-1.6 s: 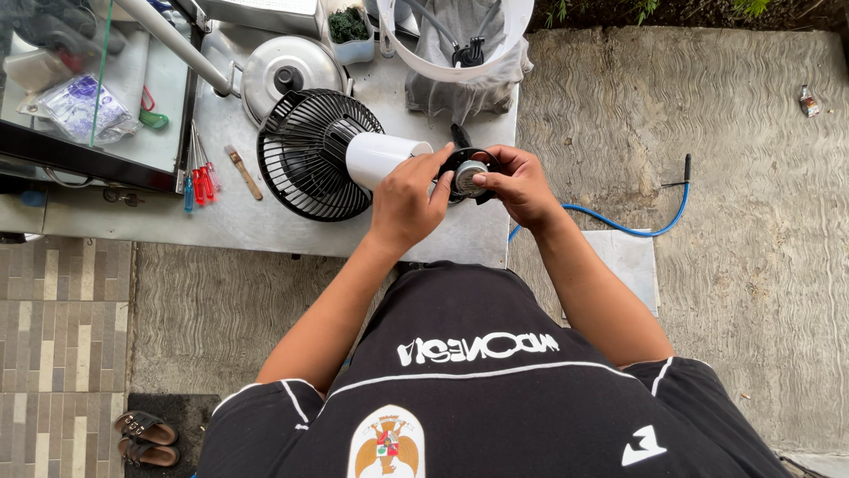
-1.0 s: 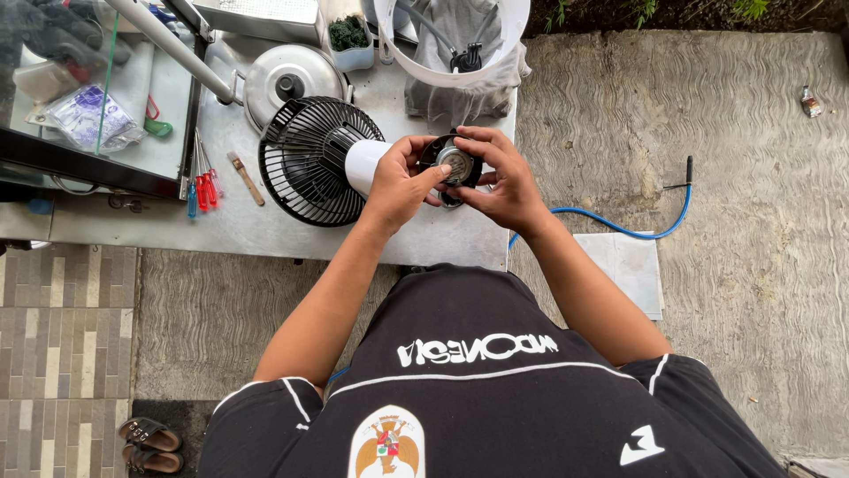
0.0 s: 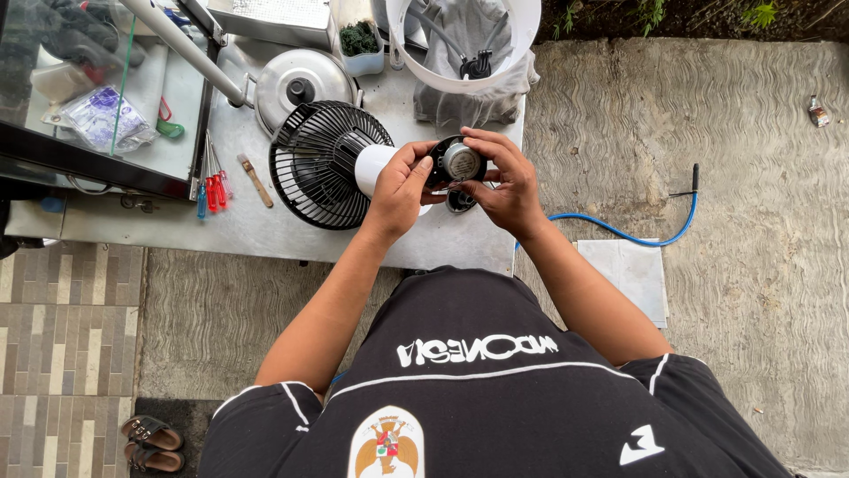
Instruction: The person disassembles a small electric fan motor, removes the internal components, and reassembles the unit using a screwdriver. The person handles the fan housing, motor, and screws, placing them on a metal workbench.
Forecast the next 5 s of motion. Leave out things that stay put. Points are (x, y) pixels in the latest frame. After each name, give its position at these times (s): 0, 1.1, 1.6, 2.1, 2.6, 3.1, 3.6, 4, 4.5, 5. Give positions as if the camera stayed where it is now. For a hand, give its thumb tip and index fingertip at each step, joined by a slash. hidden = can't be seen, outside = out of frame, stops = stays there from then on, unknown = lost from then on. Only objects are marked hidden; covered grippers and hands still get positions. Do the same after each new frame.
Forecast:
silver motor on black round bracket: (459, 161) (452, 163) (447, 163) (439, 161) (435, 160) (436, 157) (437, 155) stops
screwdriver with dark blue-grey handle: (475, 150) (475, 150) (475, 150) (475, 150) (488, 151) (500, 138) (534, 143) (559, 113) (551, 104) (610, 51)
left hand: (427, 158)/(443, 148) (427, 165)/(438, 148) (448, 170)/(438, 144) (439, 166)/(427, 142) (435, 165)/(417, 145) (434, 162)/(417, 144) (436, 158)/(418, 140) (436, 159)/(421, 143) (440, 164)/(422, 149) (444, 162)/(434, 132)
right hand: (455, 184)/(463, 141) (456, 187)/(458, 139) (463, 175)/(469, 126) (513, 158)/(514, 151) (475, 167)/(488, 151) (488, 167)/(493, 163) (514, 175)/(510, 172) (544, 141)/(551, 138) (533, 135)/(543, 133) (564, 130)/(564, 127)

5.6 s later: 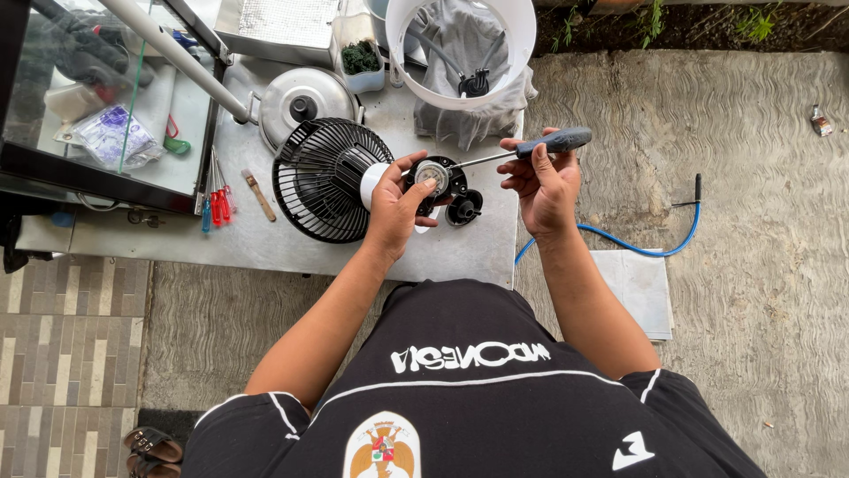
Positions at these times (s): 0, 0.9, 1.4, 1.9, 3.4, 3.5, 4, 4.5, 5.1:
silver motor on black round bracket: (432, 179) (429, 180) (429, 181) (427, 179) (431, 179) (431, 180) (433, 178) (427, 169) (413, 156)
screwdriver with dark blue-grey handle: (525, 150) (481, 186) (475, 188) (479, 185) hidden hidden hidden hidden (473, 292)
right hand: (544, 144)/(546, 131) (536, 145)/(540, 133) (536, 146)/(540, 133) (540, 147)/(543, 133) (536, 161)/(558, 132) (536, 161)/(559, 130) (504, 195)/(532, 179) (506, 203)/(545, 191) (490, 210)/(513, 203)

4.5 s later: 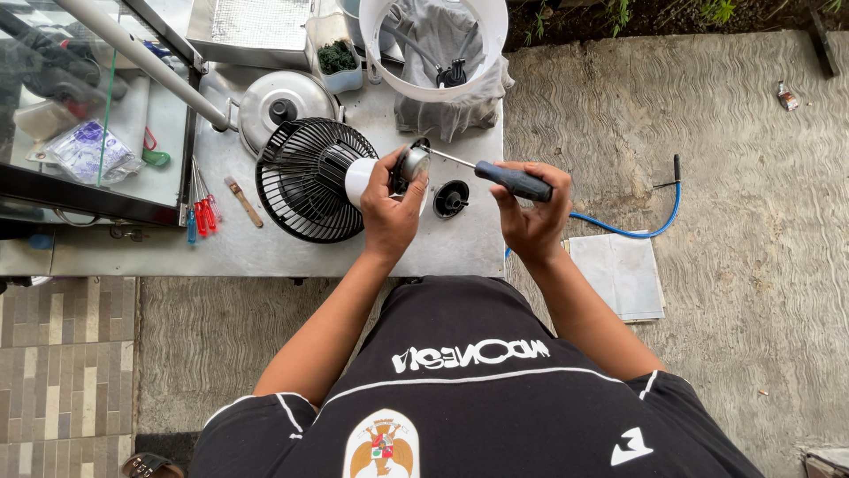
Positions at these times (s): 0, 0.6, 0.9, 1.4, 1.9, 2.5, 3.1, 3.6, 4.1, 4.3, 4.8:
silver motor on black round bracket: (413, 162) (398, 149) (392, 150) (387, 151) (385, 149) (383, 150) (373, 157) (378, 148) (383, 151) stops
screwdriver with dark blue-grey handle: (488, 171) (470, 175) (465, 176) (457, 180) (457, 182) (450, 174) (442, 172) (444, 175) (455, 177) stops
left hand: (424, 174)/(406, 152) (410, 161)/(397, 137) (404, 161)/(391, 138) (399, 164)/(386, 138) (396, 162)/(384, 143) (393, 163)/(378, 140) (385, 166)/(367, 147) (389, 161)/(373, 130) (398, 162)/(389, 131) stops
right hand: (492, 188)/(529, 171) (478, 198)/(500, 190) (478, 187)/(478, 187) (462, 203)/(472, 176) (462, 191)/(453, 186) (454, 190)/(455, 165) (445, 185)/(447, 163) (448, 189)/(449, 169) (460, 193)/(460, 173) (457, 189)/(459, 168) (457, 187)/(458, 164)

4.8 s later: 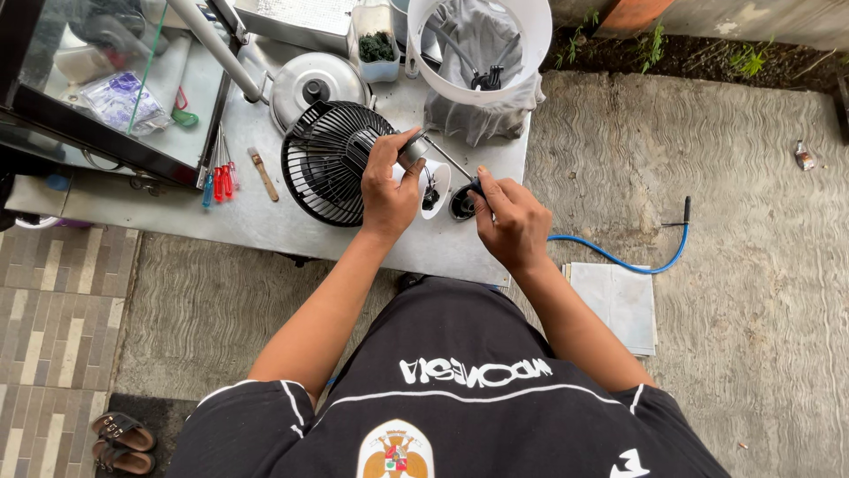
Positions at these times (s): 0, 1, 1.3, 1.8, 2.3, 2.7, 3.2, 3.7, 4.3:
silver motor on black round bracket: (411, 150) (417, 148) (416, 146) (419, 141) (435, 135) (526, 165) (500, 175) (463, 185) (447, 198)
screwdriver with dark blue-grey handle: (474, 183) (477, 189) (474, 185) (473, 193) (523, 189) (542, 182) (519, 183) (488, 187) (485, 184)
left hand: (424, 160)/(418, 130) (430, 161)/(424, 130) (427, 156)/(423, 127) (432, 154)/(430, 126) (439, 153)/(428, 120) (510, 185)/(525, 146) (479, 166)/(471, 146) (426, 198)/(417, 177) (419, 198)/(417, 175)
right hand: (477, 196)/(482, 173) (472, 204)/(476, 179) (467, 197)/(475, 171) (479, 191)/(461, 187) (509, 193)/(510, 200) (514, 187)/(516, 169) (498, 189)/(499, 187) (472, 191)/(469, 191) (489, 197)/(486, 175)

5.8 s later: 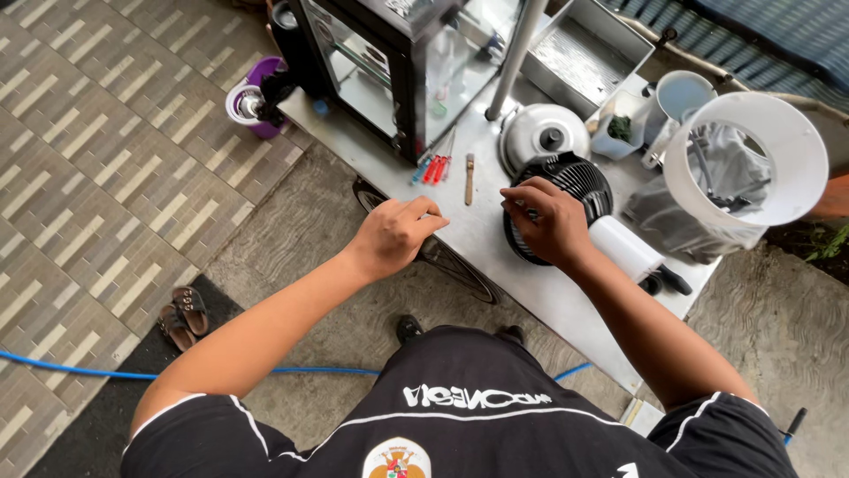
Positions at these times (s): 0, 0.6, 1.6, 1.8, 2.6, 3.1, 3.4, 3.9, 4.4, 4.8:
tiny metal screw: hidden hidden hidden hidden (538, 93) (619, 264) (656, 330) (680, 305) (726, 264) (736, 247)
left hand: (423, 225)/(442, 222) (398, 72)/(397, 61) outside outside (517, 92)/(537, 75) (606, 260)/(621, 256) (641, 329)/(648, 325) (677, 303)/(671, 300) (719, 262)/(718, 256) (728, 246)/(728, 242)
right hand: (507, 204)/(506, 196) (454, 72)/(454, 64) outside outside (545, 117)/(541, 121) (619, 274)/(612, 279) (665, 342)/(646, 329) (710, 334)/(696, 335) (707, 301)/(710, 293) (685, 293)/(695, 273)

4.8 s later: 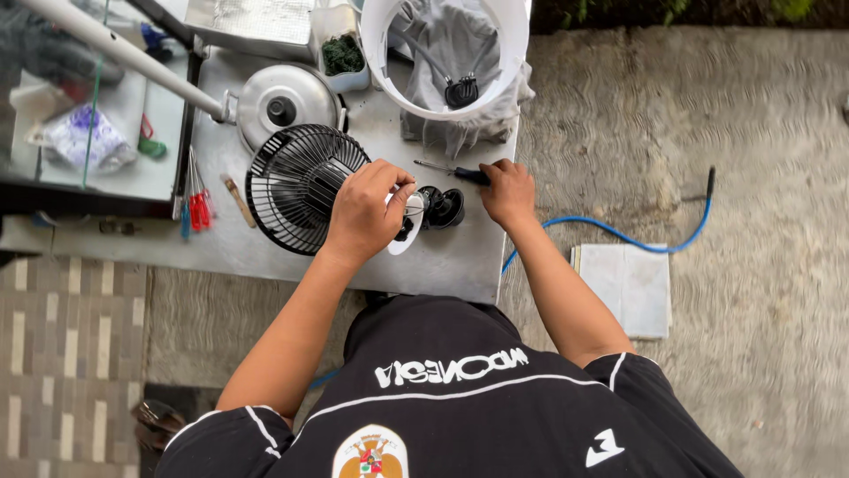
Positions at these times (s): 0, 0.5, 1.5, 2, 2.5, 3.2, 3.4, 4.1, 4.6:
silver motor on black round bracket: (428, 200) (428, 200) (428, 200) (428, 200) (428, 200) (362, 228) (358, 233) (354, 263) (331, 276)
screwdriver with dark blue-grey handle: (458, 173) (457, 170) (444, 175) (433, 181) (456, 161) (456, 167) (454, 168) (433, 198) (414, 220)
tiny metal screw: (415, 185) (390, 200) (375, 216) (359, 209) (386, 174) (390, 183) (390, 184) (377, 240) (353, 253)
left hand: (410, 188)/(404, 186) (386, 203)/(380, 204) (370, 226)/(368, 217) (351, 224)/(333, 198) (395, 254)/(399, 257) (377, 224)/(376, 235) (378, 236)/(377, 235) (366, 257)/(370, 254) (355, 262)/(355, 262)
right hand: (484, 191)/(482, 166) (478, 159)/(474, 152) (475, 154)/(470, 144) (453, 179)/(450, 159) (478, 157)/(477, 143) (476, 161)/(475, 150) (475, 160)/(474, 148) (446, 188)/(441, 169) (421, 218)/(425, 195)

